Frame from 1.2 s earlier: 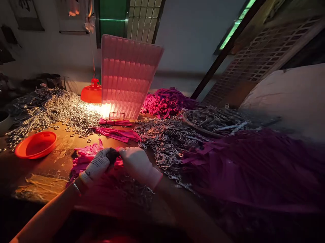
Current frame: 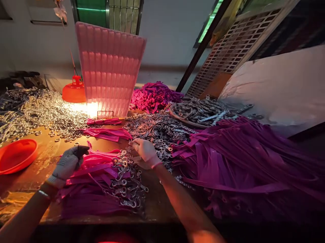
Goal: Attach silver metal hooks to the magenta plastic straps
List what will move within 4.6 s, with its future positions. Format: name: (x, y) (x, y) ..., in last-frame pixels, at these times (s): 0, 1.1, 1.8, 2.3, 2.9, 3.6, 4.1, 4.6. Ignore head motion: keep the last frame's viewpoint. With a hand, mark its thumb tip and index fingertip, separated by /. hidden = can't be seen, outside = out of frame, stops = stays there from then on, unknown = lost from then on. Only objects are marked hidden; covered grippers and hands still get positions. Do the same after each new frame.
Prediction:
magenta plastic strap: hidden hidden hidden (108, 139) (100, 139) (88, 175) (104, 198) (102, 192)
silver metal hook: (130, 144) (106, 156) (103, 157) hidden hidden hidden hidden hidden
left hand: (86, 154)/(89, 149) (103, 164)/(104, 158) (101, 158)/(101, 162) (86, 144)/(90, 138) (91, 146)/(93, 143) (83, 149)/(87, 146) (102, 176)/(102, 182) (108, 181)/(106, 189)
right hand: (130, 144)/(132, 146) (106, 154)/(105, 149) (104, 162)/(109, 164) (115, 138)/(118, 143) (108, 138)/(109, 144) (101, 192)/(97, 196) (105, 170)/(105, 170) (109, 179)/(112, 174)

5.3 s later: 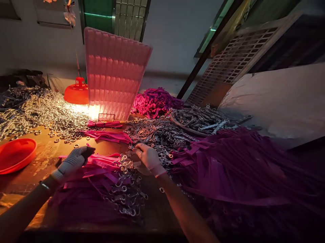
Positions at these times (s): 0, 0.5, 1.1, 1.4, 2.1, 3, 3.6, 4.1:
magenta plastic strap: hidden hidden hidden hidden hidden (94, 188) (102, 183) (102, 194)
silver metal hook: hidden (138, 143) (107, 169) hidden hidden hidden hidden hidden
left hand: (90, 157)/(95, 150) (100, 156)/(102, 155) (105, 175)/(105, 174) (104, 168)/(102, 167) (101, 160)/(104, 156) (91, 164)/(93, 166) (101, 177)/(104, 182) (100, 185)/(100, 186)
right hand: (134, 149)/(135, 150) (140, 144)/(138, 143) (109, 169)/(107, 172) (106, 173)/(106, 171) unknown

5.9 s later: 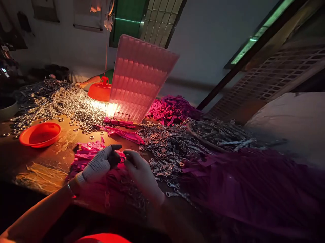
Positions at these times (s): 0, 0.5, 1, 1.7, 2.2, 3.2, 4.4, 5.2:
magenta plastic strap: hidden hidden hidden (122, 133) (118, 160) (126, 170) (118, 151) hidden
silver metal hook: (124, 157) (120, 155) (122, 144) hidden hidden hidden hidden hidden
left hand: (121, 156)/(122, 148) (120, 159)/(120, 151) (117, 145)/(121, 138) (124, 141)/(126, 143) (112, 136)/(116, 135) (122, 174)/(128, 174) (107, 145)/(108, 145) (118, 155)/(117, 156)
right hand: (125, 161)/(122, 153) (124, 160)/(121, 158) (124, 144)/(125, 149) (136, 134)/(133, 141) (129, 183)/(125, 188) (132, 166)/(128, 163) (150, 160)/(149, 158) (133, 158)/(128, 154)

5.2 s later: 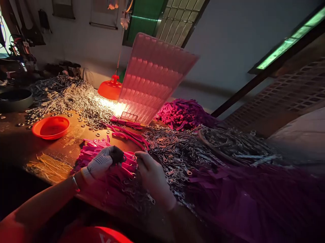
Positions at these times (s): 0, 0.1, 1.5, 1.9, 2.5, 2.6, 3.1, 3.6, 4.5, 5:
silver metal hook: (136, 159) (134, 157) (116, 145) hidden hidden hidden hidden hidden hidden hidden
left hand: (124, 155)/(122, 155) (126, 154)/(123, 153) (112, 145)/(114, 143) (103, 147)/(107, 144) (107, 133)/(109, 133) (105, 132)/(107, 131) (108, 138)/(113, 133) (124, 158)/(125, 163) (133, 172)/(130, 178) (133, 162)/(134, 167)
right hand: (139, 159)/(133, 155) (134, 159)/(132, 151) (117, 143)/(117, 145) unknown

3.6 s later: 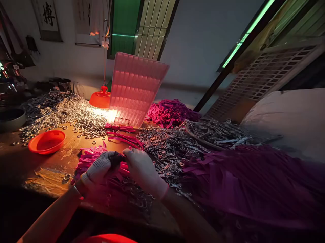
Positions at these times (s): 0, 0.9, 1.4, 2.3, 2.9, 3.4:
left hand: (120, 158)/(121, 163) (130, 171)/(128, 176) (128, 161)/(130, 166) (74, 166)/(77, 162) (84, 144)/(82, 147) (85, 137)/(83, 139)
right hand: (128, 157)/(124, 156) (134, 171)/(135, 169) (133, 160)/(132, 151) (134, 172)/(138, 163) (163, 169)/(162, 169) (152, 166)/(154, 161)

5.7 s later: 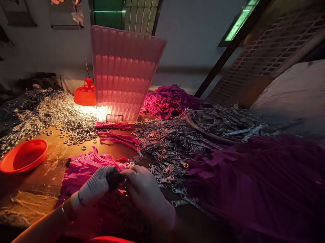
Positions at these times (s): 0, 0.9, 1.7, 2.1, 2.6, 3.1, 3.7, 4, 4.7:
magenta plastic strap: (119, 142) (118, 140) (119, 177) (115, 183) (109, 167) (110, 164) hidden hidden hidden
silver metal hook: hidden hidden hidden hidden hidden (139, 148) (130, 161) (106, 174) (118, 184)
left hand: (122, 179)/(120, 185) (139, 148)/(138, 147) (119, 169)/(118, 173) (116, 173)/(115, 178) (102, 164)/(100, 167) (98, 154)/(103, 151) (99, 153)/(116, 167) (108, 164)/(117, 172) (115, 187)/(113, 192)
right hand: (128, 179)/(122, 176) (154, 158)/(150, 155) (126, 163)/(122, 159) (118, 173)/(121, 170) (119, 173)/(124, 171) (139, 152)/(140, 151) (131, 163)/(126, 155) (110, 177)/(103, 169) (119, 185)/(119, 186)

